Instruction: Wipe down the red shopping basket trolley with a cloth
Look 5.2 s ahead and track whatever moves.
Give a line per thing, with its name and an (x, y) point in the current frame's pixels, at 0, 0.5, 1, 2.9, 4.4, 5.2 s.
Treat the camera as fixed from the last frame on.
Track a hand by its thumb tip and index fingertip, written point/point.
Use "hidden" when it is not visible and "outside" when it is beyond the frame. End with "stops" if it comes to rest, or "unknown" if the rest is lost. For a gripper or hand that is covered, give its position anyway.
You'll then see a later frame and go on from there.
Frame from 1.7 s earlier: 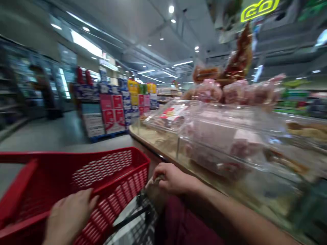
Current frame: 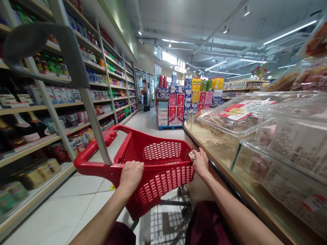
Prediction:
red shopping trolley: (148, 165) (146, 165) (146, 166) (148, 163) (141, 164) (129, 171)
white cloth: (192, 156) (191, 161) (175, 164) (151, 143) (168, 151) (157, 152)
left hand: (142, 167)/(142, 171) (138, 168)/(139, 169) (137, 169)/(139, 170) (135, 168)/(135, 162) (136, 154)/(134, 147) (160, 153)/(160, 146)
right hand: (193, 162)/(188, 154) (193, 165)/(187, 159) (183, 168)/(176, 161) (152, 144)/(147, 133) (172, 153)/(164, 147) (159, 144)/(157, 134)

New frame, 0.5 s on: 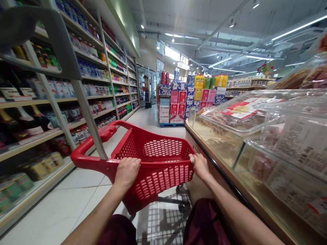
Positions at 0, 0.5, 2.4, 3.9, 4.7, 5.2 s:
red shopping trolley: (147, 161) (147, 161) (149, 158) (142, 159) (130, 166) (130, 161)
white cloth: (192, 159) (176, 160) (152, 139) (170, 147) (158, 148) (151, 148)
left hand: (139, 163)/(140, 164) (138, 164)/(140, 165) (136, 163)/(136, 157) (137, 149)/(135, 142) (161, 149)/(162, 142) (148, 149)/(147, 142)
right hand: (193, 162)/(188, 156) (184, 165)/(177, 157) (153, 140)/(148, 129) (173, 150)/(165, 143) (161, 140)/(159, 129) (156, 149)/(158, 136)

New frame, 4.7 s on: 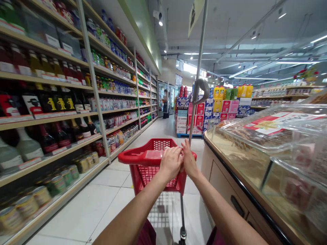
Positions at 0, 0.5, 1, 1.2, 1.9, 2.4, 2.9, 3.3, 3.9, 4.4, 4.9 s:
white cloth: (180, 155) (174, 155) (156, 166) (160, 153) (160, 158) (167, 158) (169, 156) (157, 154) (167, 158) (166, 158) (172, 157)
left hand: (183, 156)/(183, 150) (172, 155)/(171, 149) (177, 157)/(178, 156) (161, 157)/(161, 153) (170, 158)/(170, 153) (178, 160)/(178, 154) (179, 159)/(179, 153) (162, 157)/(161, 151) (179, 160)/(180, 154) (180, 162)/(180, 154) (186, 161)/(184, 154)
right hand: (183, 148)/(181, 139) (179, 156)/(180, 145) (178, 160)/(180, 146) (180, 160)/(182, 146) (181, 159)/(182, 148) (182, 161)/(184, 148) (183, 159)/(183, 148) (183, 159)/(184, 148) (182, 160)/(183, 148) (184, 161)/(183, 149) (193, 157)/(191, 148)

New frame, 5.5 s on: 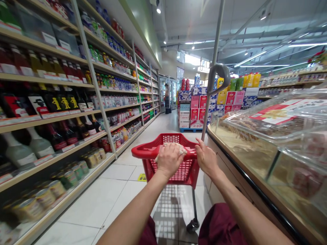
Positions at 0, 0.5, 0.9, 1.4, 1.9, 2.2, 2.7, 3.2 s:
red shopping trolley: (170, 159) (176, 157) (180, 156) (179, 157) (173, 158) (174, 158) stops
white cloth: (176, 150) (164, 146) (166, 144) (155, 148) (161, 148) (164, 148) (181, 150) (201, 149)
left hand: (184, 154)/(181, 146) (175, 150)/(173, 144) (171, 146)/(169, 141) (165, 148)/(164, 144) (172, 150)/(169, 143) (165, 152)/(165, 145) (184, 156)/(178, 140) (170, 157)/(165, 147)
right hand: (197, 146)/(196, 140) (192, 141)/(193, 138) (194, 143)/(192, 137) (197, 145)/(194, 139) (191, 147)/(190, 141) (192, 148)/(191, 141) (189, 145)/(186, 138) (201, 147)/(196, 145)

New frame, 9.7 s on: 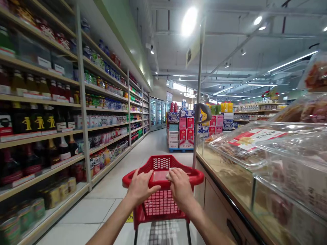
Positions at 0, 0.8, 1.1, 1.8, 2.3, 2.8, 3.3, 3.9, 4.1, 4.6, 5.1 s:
white cloth: (169, 176) (165, 180) (159, 179) (147, 177) (146, 177) (144, 182) (151, 181) (171, 170) (160, 175) (144, 173) (145, 174)
left hand: (159, 186)/(154, 171) (155, 190)/(151, 173) (177, 186)/(176, 172) (155, 178)/(155, 172) (152, 179)/(152, 172) (159, 181)/(159, 174) (166, 182)/(166, 174) (168, 175)/(173, 168) (159, 178)/(164, 170) (153, 177)/(155, 171) (155, 175)/(156, 169)
right hand: (181, 181)/(174, 171) (172, 183)/(168, 173) (182, 170)/(177, 160) (179, 178)/(179, 165) (179, 178)/(179, 165) (182, 179)/(181, 166) stops

